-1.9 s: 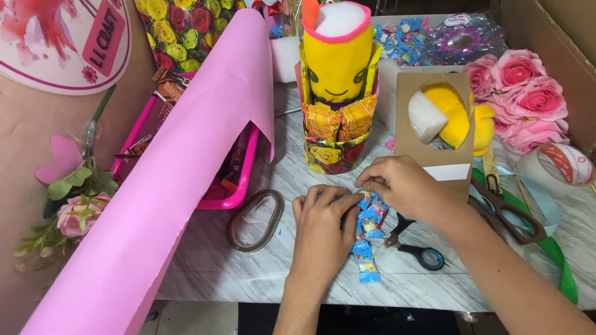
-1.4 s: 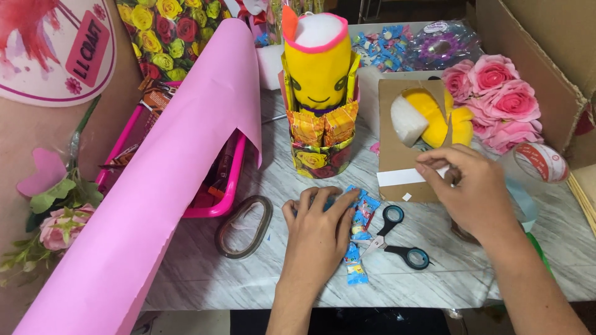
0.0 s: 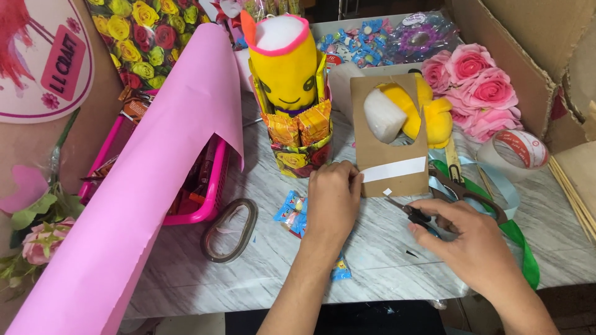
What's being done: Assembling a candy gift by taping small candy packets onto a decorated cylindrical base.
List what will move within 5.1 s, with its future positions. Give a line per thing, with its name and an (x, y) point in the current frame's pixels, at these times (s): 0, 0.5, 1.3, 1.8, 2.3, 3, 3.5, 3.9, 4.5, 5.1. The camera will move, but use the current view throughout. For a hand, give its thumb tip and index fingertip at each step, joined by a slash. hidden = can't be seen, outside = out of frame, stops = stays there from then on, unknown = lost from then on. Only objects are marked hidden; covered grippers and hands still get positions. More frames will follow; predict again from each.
small black scissors with blue-lined handles: (415, 215) (413, 195) (398, 184) (397, 178) (396, 193) (389, 190) (386, 183) stops
cardboard piece with round hole and white tape strip: (390, 140) (396, 137) (393, 135) (388, 133) (400, 122) (399, 114) stops
left hand: (357, 177)/(354, 181) (360, 182)/(366, 175) (360, 183)/(369, 179) (362, 172)/(361, 173) (367, 161)/(368, 164) (368, 155)/(366, 156) stops
right hand: (413, 231)/(412, 209) (423, 205)/(407, 177) (404, 207)/(396, 176) (393, 201)/(396, 172) (402, 204)/(382, 200) (394, 202)/(373, 194) (384, 191)/(382, 212) (385, 196)/(384, 210) (388, 190)/(383, 206) (386, 198)/(375, 197)

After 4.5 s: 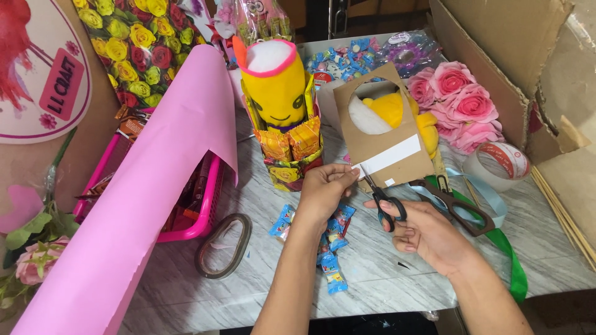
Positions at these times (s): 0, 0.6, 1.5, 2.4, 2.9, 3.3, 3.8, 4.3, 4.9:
small black scissors with blue-lined handles: (379, 196) (377, 196) (375, 177) (342, 182) (333, 188) (334, 189) (319, 237) (313, 228) (322, 232)
cardboard piece with round hole and white tape strip: (384, 130) (386, 131) (369, 149) stops
small piece of white double-sided tape: hidden (359, 171) (336, 184) (304, 197) (301, 206) (303, 202) (288, 194) stops
left hand: (358, 172)/(356, 170) (360, 172)/(359, 170) (333, 190)/(335, 188) (296, 203)/(295, 200) (294, 211)/(294, 211) (297, 206)/(298, 205) (284, 201)/(284, 192) (283, 201)/(285, 194) (287, 204)/(287, 199)
right hand: (378, 202)/(375, 217) (377, 210)/(367, 209) (356, 198)/(359, 177) (316, 201)/(326, 183) (309, 210)/(316, 188) (312, 207)/(319, 188) (304, 264)/(300, 228) (298, 254)/(294, 228) (317, 253)/(305, 230)

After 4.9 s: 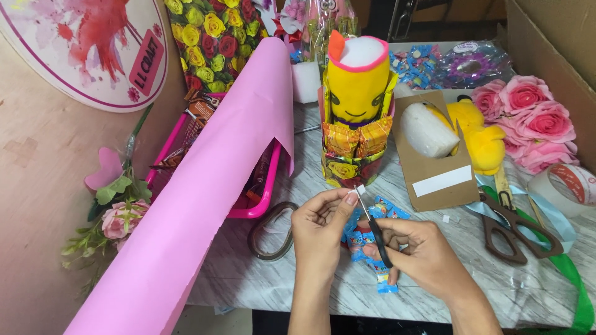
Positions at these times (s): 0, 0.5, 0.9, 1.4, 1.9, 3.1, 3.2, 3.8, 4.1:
small black scissors with blue-lined handles: (375, 230) (402, 234) (440, 237) (469, 234) (459, 231) (474, 215) (472, 216) (461, 218) (461, 218)
cardboard piece with round hole and white tape strip: (433, 155) (433, 155) (433, 155) (433, 154) (434, 151) (472, 132) (489, 110) (474, 121) (450, 115)
small piece of white double-sided tape: (358, 190) (354, 187) (388, 185) (411, 151) hidden hidden hidden hidden hidden
left hand: (355, 196)/(353, 192) (369, 204)/(354, 189) (409, 211)/(388, 188) (419, 175)/(412, 153) (413, 167)/(418, 149) (442, 148)/(436, 98) (453, 129)/(454, 86) (456, 107)/(455, 81) (452, 145)/(451, 125)
right hand: (372, 249)/(359, 226) (405, 261)/(395, 224) (442, 257)/(430, 215) (472, 256)/(461, 212) (460, 263)/(458, 213) (472, 228)/(466, 202) (469, 226)/(461, 202) (439, 191)/(446, 173) (418, 181)/(423, 169)

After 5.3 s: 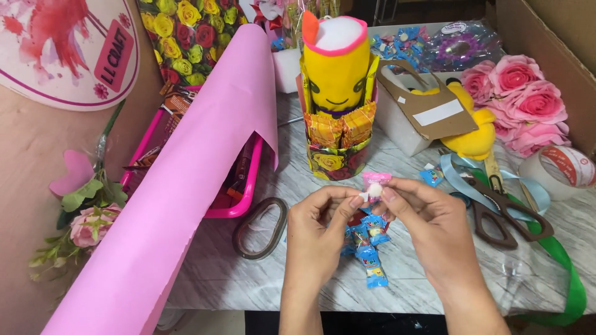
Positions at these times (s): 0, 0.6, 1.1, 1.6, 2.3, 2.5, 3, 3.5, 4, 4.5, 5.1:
pink wrapped candy: (375, 189) (370, 196) (385, 184) (400, 165) stops
single blue candy packet: (431, 176) (431, 176) (438, 173) (422, 199) (399, 190) (395, 192) (387, 193) (395, 194) (390, 191) (386, 187) (392, 191)
small piece of white double-sided tape: (363, 196) (349, 190) (367, 172) (415, 203) (393, 190) (389, 192) (391, 193) (392, 194) (386, 191) (383, 187) (389, 188)
left hand: (359, 197)/(363, 198) (367, 203)/(351, 188) (374, 191)/(368, 176) (406, 204)/(415, 205) (383, 200)/(393, 200) (379, 200)/(387, 202) (373, 199)/(380, 198) (378, 196)/(383, 188) (373, 195)/(380, 192) (371, 193)/(377, 189) (380, 194)/(383, 184)
right hand: (385, 195)/(380, 183) (377, 204)/(373, 193) (440, 183)/(436, 170) (429, 208)/(424, 195) (397, 205)/(398, 189) (394, 204)/(398, 188) (391, 205)/(395, 188) (396, 202)/(398, 192) (391, 202)/(394, 184) (387, 198)/(390, 183) (394, 201)/(398, 185)

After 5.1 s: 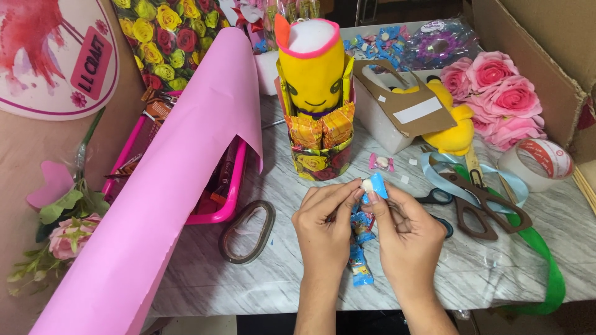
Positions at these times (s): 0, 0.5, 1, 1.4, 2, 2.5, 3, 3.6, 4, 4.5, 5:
single blue candy packet: (372, 188) (374, 195) (397, 186) (392, 184) (384, 194) (381, 192) (384, 200) (384, 200) (384, 199) (386, 201) (390, 198)
small piece of white double-sided tape: (367, 185) (369, 191) (369, 189) (374, 194) (378, 193) (381, 192) (383, 196) (386, 201) (385, 199) (386, 201) (391, 198)
left hand: (358, 191)/(361, 181) (359, 192)/(353, 173) (360, 200)/(362, 184) (363, 202)/(361, 183) (366, 200)/(343, 160) (360, 203)/(378, 182) (371, 207)/(383, 195) (369, 213)/(386, 199) (371, 209)/(384, 194) (370, 207)/(382, 190) (362, 202)/(372, 191)
right hand: (372, 198)/(376, 181) (376, 206)/(382, 190) (394, 201)/(380, 199) (378, 200)/(374, 199) (368, 208)/(366, 195) (380, 203)/(384, 173) (385, 212)/(380, 190) (387, 214)/(383, 190) (387, 213)/(387, 191) (387, 216)/(390, 195) (390, 213)/(393, 193)

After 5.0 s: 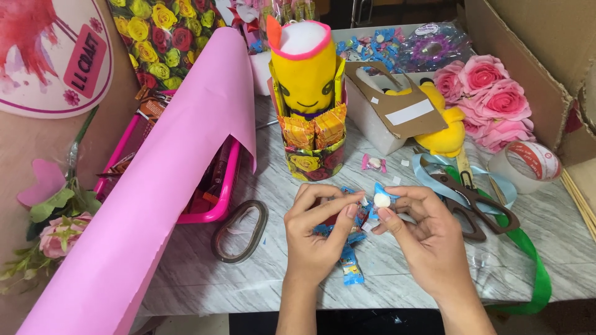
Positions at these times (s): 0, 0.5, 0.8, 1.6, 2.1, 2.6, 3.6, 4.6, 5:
cluster of blue candy packets: (343, 234) (343, 234) (343, 234) (343, 234) (343, 234) (343, 234) (343, 234) (330, 237) (334, 233)
single blue candy packet: (381, 200) (375, 202) (373, 201) (359, 210) (349, 213) (336, 206) (333, 204) (329, 211) (320, 215)
left hand: (352, 204)/(362, 193) (362, 206)/(369, 197) (360, 207)/(369, 197) (359, 211)/(353, 207) (341, 206)/(350, 201) (325, 197)/(333, 192) (278, 187)/(281, 178) (323, 208)/(323, 200) (326, 210)/(328, 204)
right hand: (381, 215)/(384, 195) (378, 212)/(376, 194) (372, 209)/(374, 198) (363, 225)/(357, 198) (365, 221)/(358, 202) (362, 201)/(362, 202) (343, 200)/(337, 193) (332, 219)/(328, 217) (394, 209)/(372, 194)

